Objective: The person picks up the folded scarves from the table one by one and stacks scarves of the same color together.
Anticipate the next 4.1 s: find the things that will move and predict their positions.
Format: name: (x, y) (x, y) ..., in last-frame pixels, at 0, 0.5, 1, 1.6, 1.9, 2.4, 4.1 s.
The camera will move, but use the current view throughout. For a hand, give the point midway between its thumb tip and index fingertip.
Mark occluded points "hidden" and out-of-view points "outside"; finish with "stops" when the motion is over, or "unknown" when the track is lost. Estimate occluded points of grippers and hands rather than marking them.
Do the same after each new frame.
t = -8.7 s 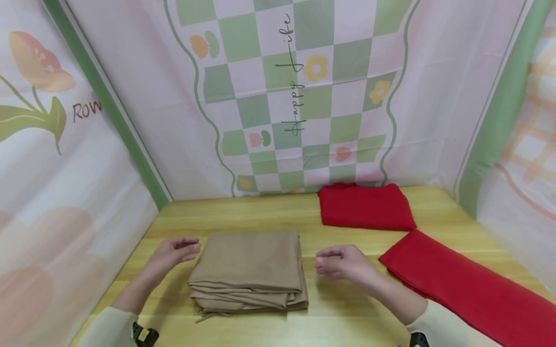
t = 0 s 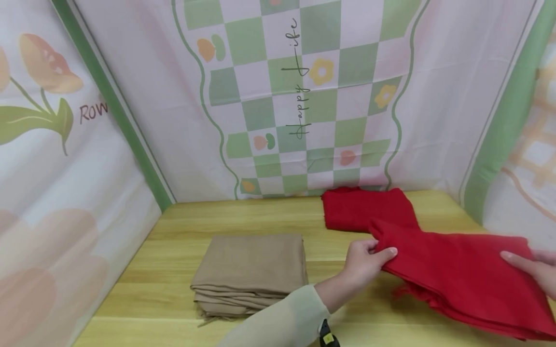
larger folded red scarf: (460, 280) (449, 276) (437, 271) (424, 271) (422, 272) (415, 273) (408, 277)
left hand: (405, 248) (397, 249) (390, 251) (380, 253) (378, 255) (374, 257) (365, 268)

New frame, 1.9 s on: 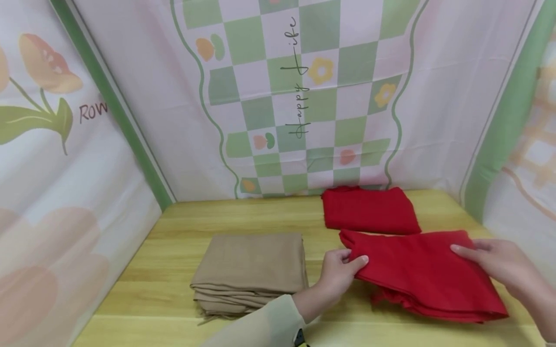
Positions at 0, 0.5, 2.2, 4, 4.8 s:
larger folded red scarf: (421, 271) (414, 272) (407, 276) stops
left hand: (377, 254) (373, 257) (365, 267) (357, 265) (353, 262)
right hand: (473, 244) (462, 246) (456, 251) unknown

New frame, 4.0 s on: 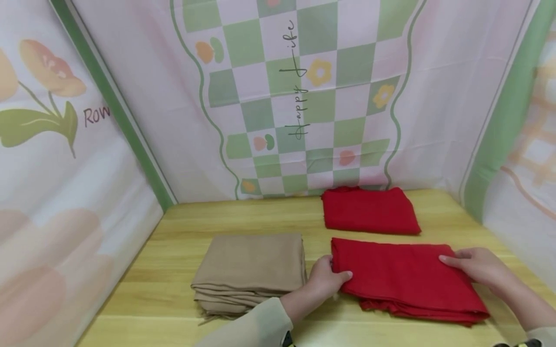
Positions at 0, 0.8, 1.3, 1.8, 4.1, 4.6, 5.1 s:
left hand: (356, 265) (352, 262) (353, 254) (353, 239) (339, 208) stops

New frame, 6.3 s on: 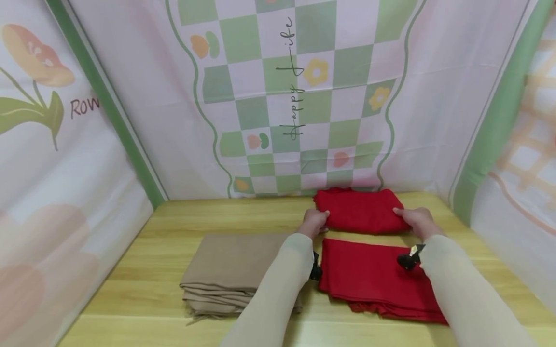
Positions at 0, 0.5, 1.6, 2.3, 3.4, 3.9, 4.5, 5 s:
smaller folded red scarf: (361, 210) (361, 211) (363, 210) (370, 211) (376, 209) (380, 211) (386, 214) (391, 218)
left hand: (337, 212) (337, 211) (342, 202) (348, 199) (354, 198) (358, 199) (362, 205) (363, 209)
right hand: (413, 214) (412, 212) (407, 205) (412, 199) (419, 193) (425, 194) (434, 197) (440, 202)

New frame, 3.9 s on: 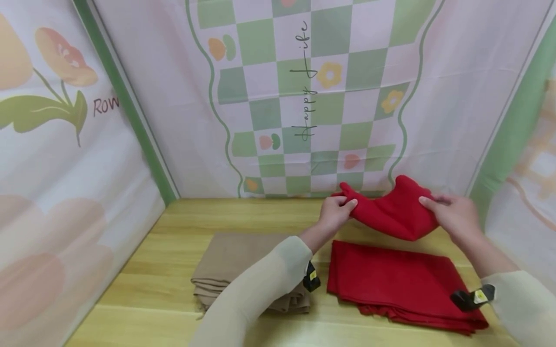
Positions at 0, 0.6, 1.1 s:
smaller folded red scarf: (391, 214) (398, 217) (403, 221)
left hand: (368, 201) (372, 207) (374, 211)
right hand: (438, 198) (447, 201) (453, 206)

